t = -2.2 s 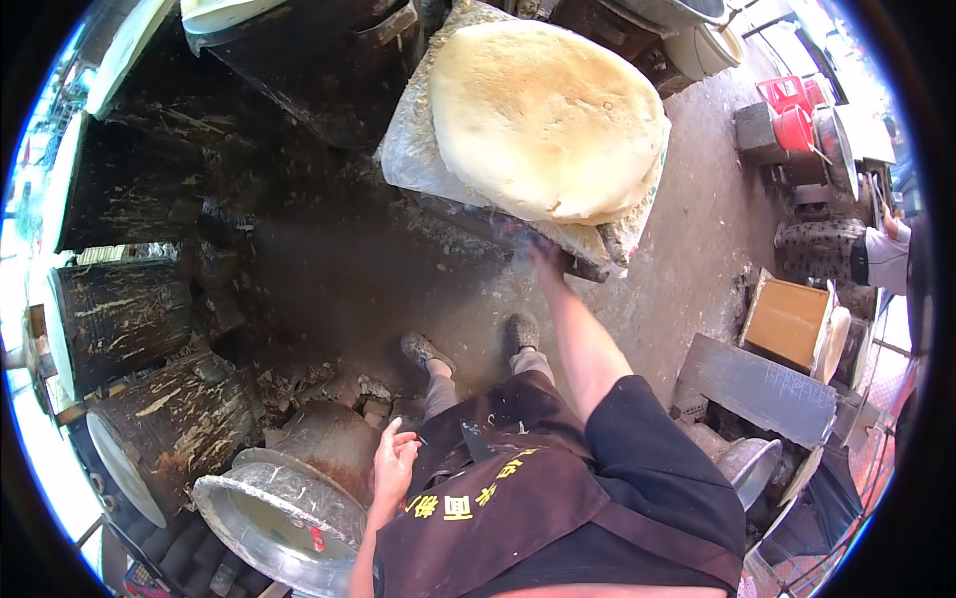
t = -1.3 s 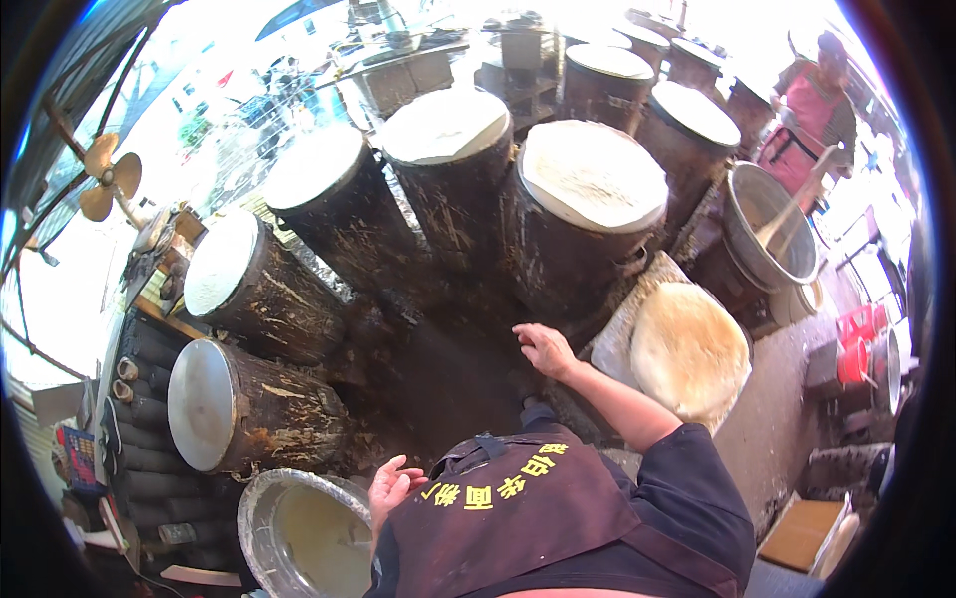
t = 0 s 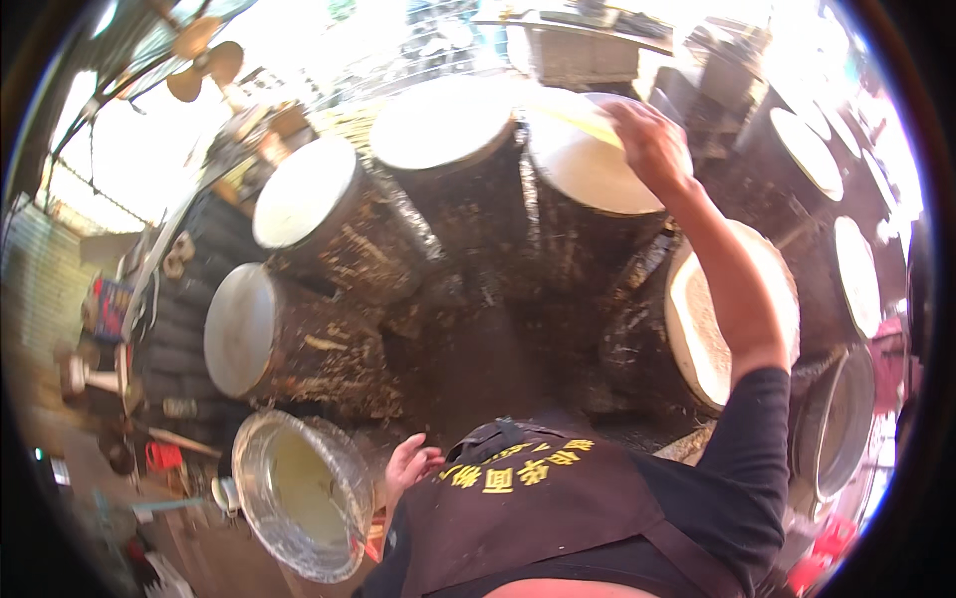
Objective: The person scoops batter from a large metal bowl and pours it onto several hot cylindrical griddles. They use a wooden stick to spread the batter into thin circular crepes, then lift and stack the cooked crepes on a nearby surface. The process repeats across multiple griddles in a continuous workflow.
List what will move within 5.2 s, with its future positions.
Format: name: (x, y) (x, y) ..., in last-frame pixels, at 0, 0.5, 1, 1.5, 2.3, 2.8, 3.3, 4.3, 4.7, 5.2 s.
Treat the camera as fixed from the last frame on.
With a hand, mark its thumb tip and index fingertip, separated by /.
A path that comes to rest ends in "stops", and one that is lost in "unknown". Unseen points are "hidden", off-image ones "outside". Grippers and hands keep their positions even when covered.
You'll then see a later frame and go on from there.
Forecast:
thin round crepe: (575, 117) (560, 419) (708, 514) (687, 496) (712, 550) (712, 550) (712, 550) hidden hidden hidden
thin round crepe: (717, 317) (717, 317) (717, 317) (717, 317) (717, 317) (759, 274) (850, 393) (689, 501) hidden hidden
left hand: (421, 457)/(419, 436) (371, 465)/(374, 444) (408, 460)/(416, 438) (448, 458)/(455, 436) (413, 484)/(412, 459) (394, 490)/(392, 467) (411, 465)/(413, 442) (437, 489)/(437, 469) (405, 547)/(409, 543) (369, 539)/(373, 532)
right hand: (622, 124)/(603, 108) (574, 394)/(567, 379) (722, 549)/(740, 537) (682, 544)/(690, 547) (678, 345)/(694, 321) (773, 260)/(767, 265) unknown

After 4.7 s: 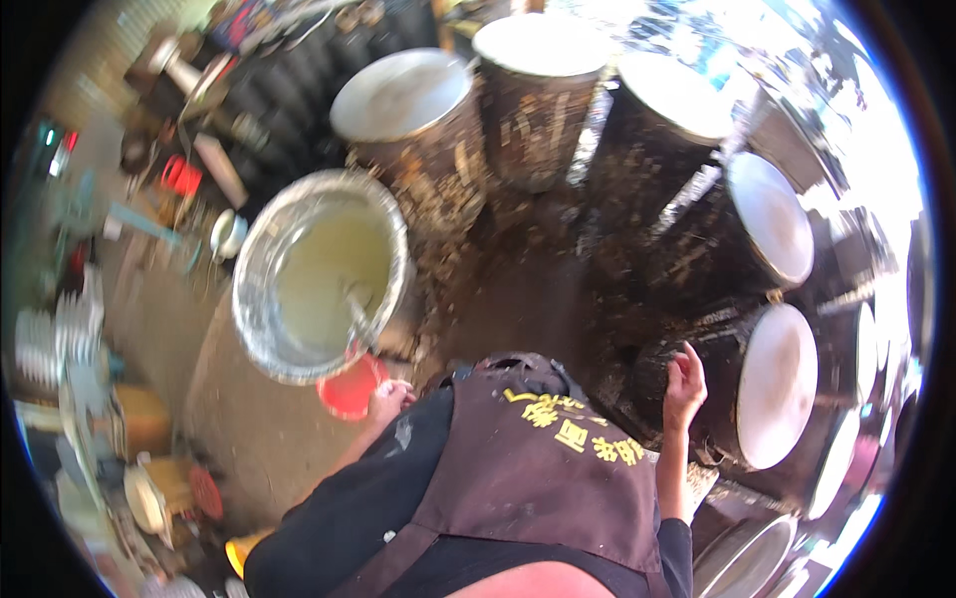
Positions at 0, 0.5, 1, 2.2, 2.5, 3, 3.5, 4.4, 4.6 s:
long-handled metal ladle: (356, 329) (356, 329) (348, 317) (332, 327) (343, 295) (354, 308) (362, 322) (263, 236) (270, 247)
flat wooden spreading stick: (363, 320) (363, 320) (356, 285) (408, 254) (395, 253) (413, 257) (434, 265) (392, 266) (407, 251)
left hand: (402, 384)/(407, 383) (361, 355)/(369, 352) (348, 335)/(357, 338) (323, 380)/(322, 356) (326, 353)/(327, 328) (319, 366)/(324, 338) (351, 359)/(355, 350) (266, 313)/(269, 298) (297, 320)/(286, 296)
right hand: (676, 365)/(688, 344) (404, 331)/(397, 307) (374, 317)/(380, 298) (437, 306)/(437, 293) (431, 306)/(429, 287) (449, 315)/(448, 295) (486, 327)/(481, 304) (467, 291)/(447, 276) (461, 278)/(446, 265)

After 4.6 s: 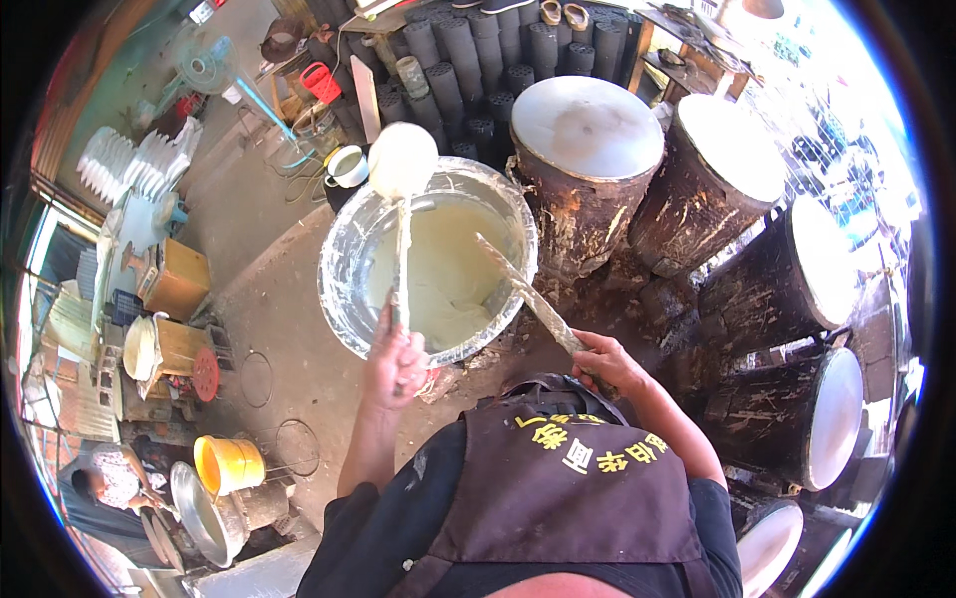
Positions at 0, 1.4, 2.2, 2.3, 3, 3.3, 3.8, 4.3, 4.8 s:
long-handled metal ladle: (403, 239) (618, 112) (549, 65) (517, 82) (347, 183) (379, 208) (420, 226) (433, 207) (429, 207)
flat wooden spreading stick: (533, 299) (657, 149) (639, 136) (638, 136) (612, 120) (620, 113) (588, 106) (574, 106) (572, 106)
left hand: (401, 330)/(398, 295) (605, 143)/(602, 129) (529, 119)/(528, 108) (493, 145)/(494, 133) (361, 269)/(369, 251) (382, 282)/(397, 264) (434, 290)/(438, 278) (461, 273)/(456, 261) (463, 277)/(460, 256)
right hand: (574, 357)/(563, 333) (677, 219)/(677, 187) (652, 202)/(651, 177) (649, 203)/(649, 178) (610, 162)/(611, 145) (619, 159)/(619, 142) (605, 151)/(597, 135) (603, 144)/(596, 134) (617, 138)/(606, 125)

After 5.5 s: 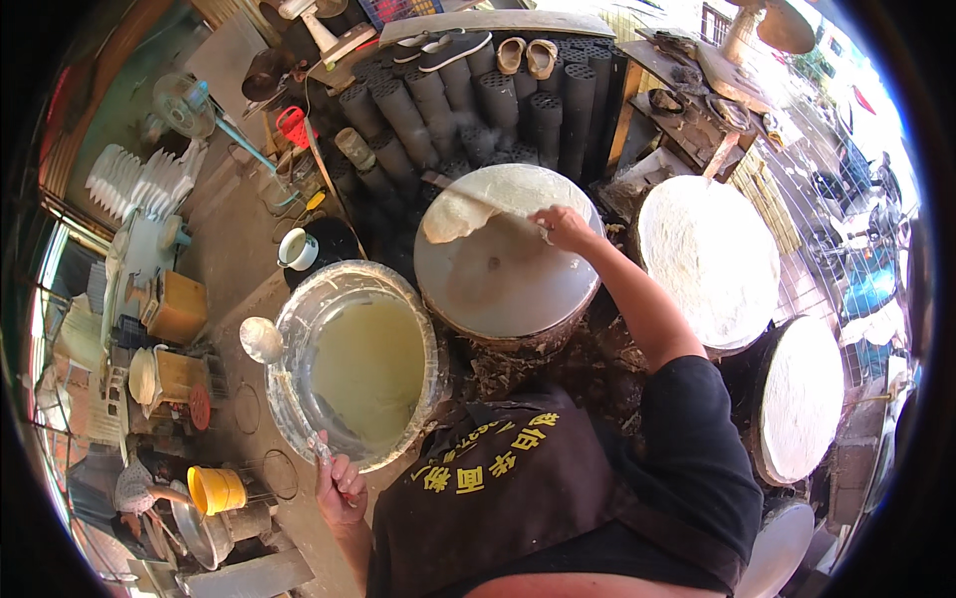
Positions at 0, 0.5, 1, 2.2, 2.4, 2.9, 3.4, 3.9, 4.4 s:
long-handled metal ladle: (290, 395) (305, 402) (322, 400) (324, 394) (287, 389) (301, 395) (323, 391) stops
flat wooden spreading stick: (485, 203) (479, 239) (497, 252) (493, 309) (462, 324) (545, 272) (556, 277) (552, 235) (574, 266)
left hand: (320, 460)/(323, 435) (330, 465)/(336, 442) (340, 465)/(349, 443) (327, 455)/(333, 434) (296, 457)/(303, 436) (297, 451)/(311, 432) (314, 451)/(331, 432) stops
right hand: (552, 232)/(534, 221) (557, 246)/(539, 242) (576, 238)/(564, 235) (518, 374)/(515, 343) (489, 382)/(492, 357) (550, 347)/(551, 326) (584, 334)/(580, 318) (597, 296)/(590, 276) (579, 338)/(587, 309)

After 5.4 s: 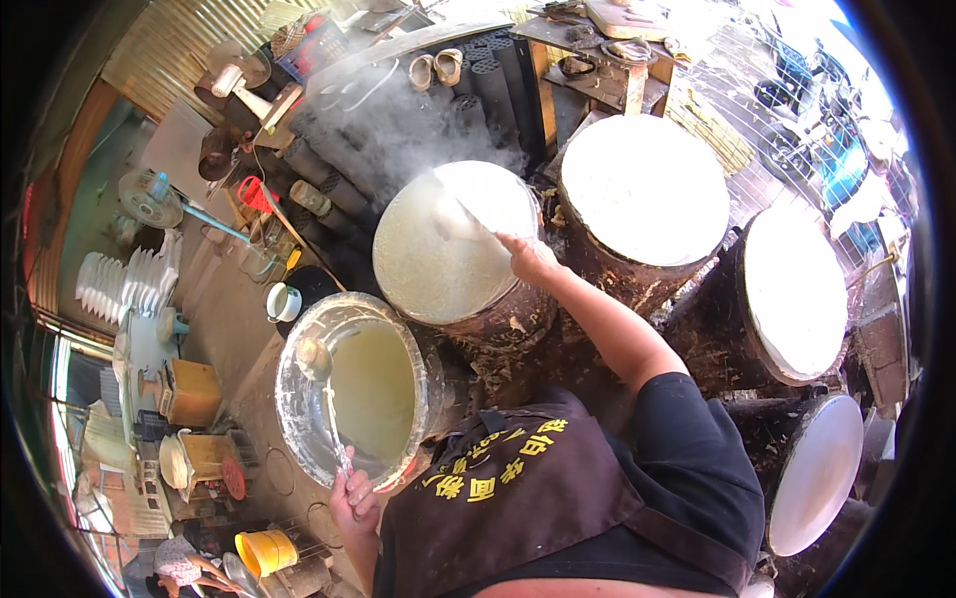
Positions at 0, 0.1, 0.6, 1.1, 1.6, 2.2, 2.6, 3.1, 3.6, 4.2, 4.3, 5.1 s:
long-handled metal ladle: (330, 407) (328, 401) (378, 289) (431, 290) (325, 306) (426, 323) (484, 363) (415, 386) (578, 397) (807, 529) (815, 533) hidden
flat wooden spreading stick: (472, 212) (466, 228) (470, 243) (456, 288) (455, 264) (520, 313) (581, 308) (498, 261) (643, 413) (771, 550) (777, 562) (781, 542)
left hand: (335, 470)/(350, 449) (335, 470)/(350, 449) (375, 334)/(380, 323) (467, 319)/(461, 319) (305, 372)/(326, 347) (400, 370)/(415, 350) (437, 403)/(457, 386) (376, 450)/(387, 421) (497, 436)/(524, 411) (777, 526)/(781, 520) (788, 530)/(790, 526) unknown
right hand: (520, 252)/(498, 230) (522, 262)/(497, 242) (536, 288)/(517, 263) (482, 356)/(482, 325) (514, 322)/(492, 294) (523, 424)/(538, 380) (589, 411)/(602, 373) (550, 315)/(535, 294) (603, 514)/(627, 490) (687, 591)/(713, 591) (699, 593)/(724, 595) (722, 545)/(742, 551)

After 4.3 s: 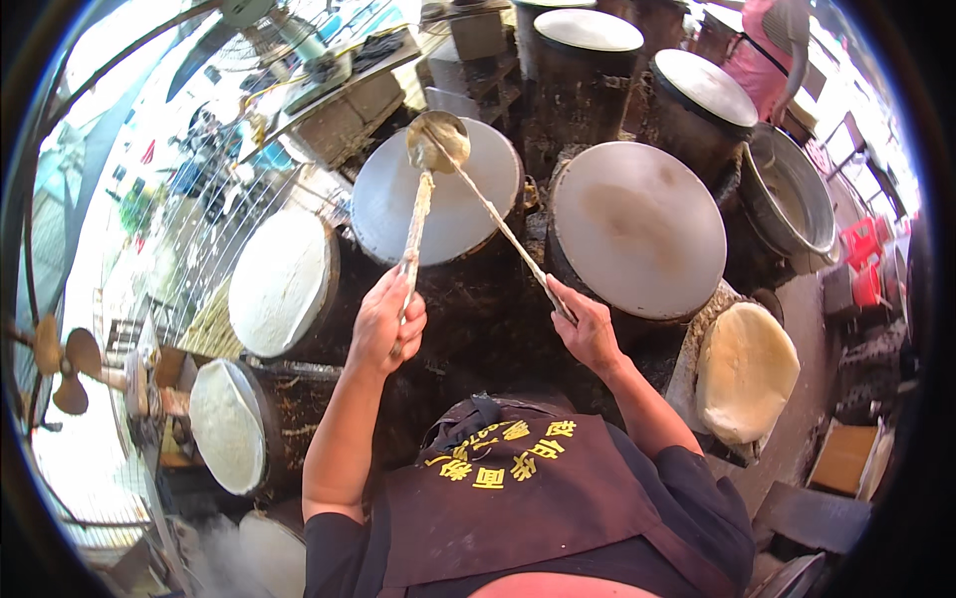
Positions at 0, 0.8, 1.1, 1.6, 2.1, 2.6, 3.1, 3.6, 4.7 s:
long-handled metal ladle: (420, 212) (349, 84) (352, 165) (271, 234) (261, 246) (253, 243) (279, 226) stops
flat wooden spreading stick: (497, 221) (503, 206) (494, 202) (460, 168) (482, 157) (481, 140) (434, 150) (403, 179) (417, 164)
left hand: (406, 279)/(417, 264) (344, 156)/(335, 129) (313, 240)/(333, 223) (245, 336)/(271, 316) (239, 360)/(263, 342) (240, 364)/(263, 336) (265, 367)/(288, 333) (268, 371)/(289, 337) (277, 373)/(298, 339)
right hand: (556, 315)/(551, 279) (514, 295)/(518, 260) (489, 273)/(498, 243) (472, 233)/(473, 205) (485, 211)/(483, 186) (495, 197)/(489, 172) (476, 195)/(463, 174) (469, 202)/(446, 188) (483, 174)/(472, 171)

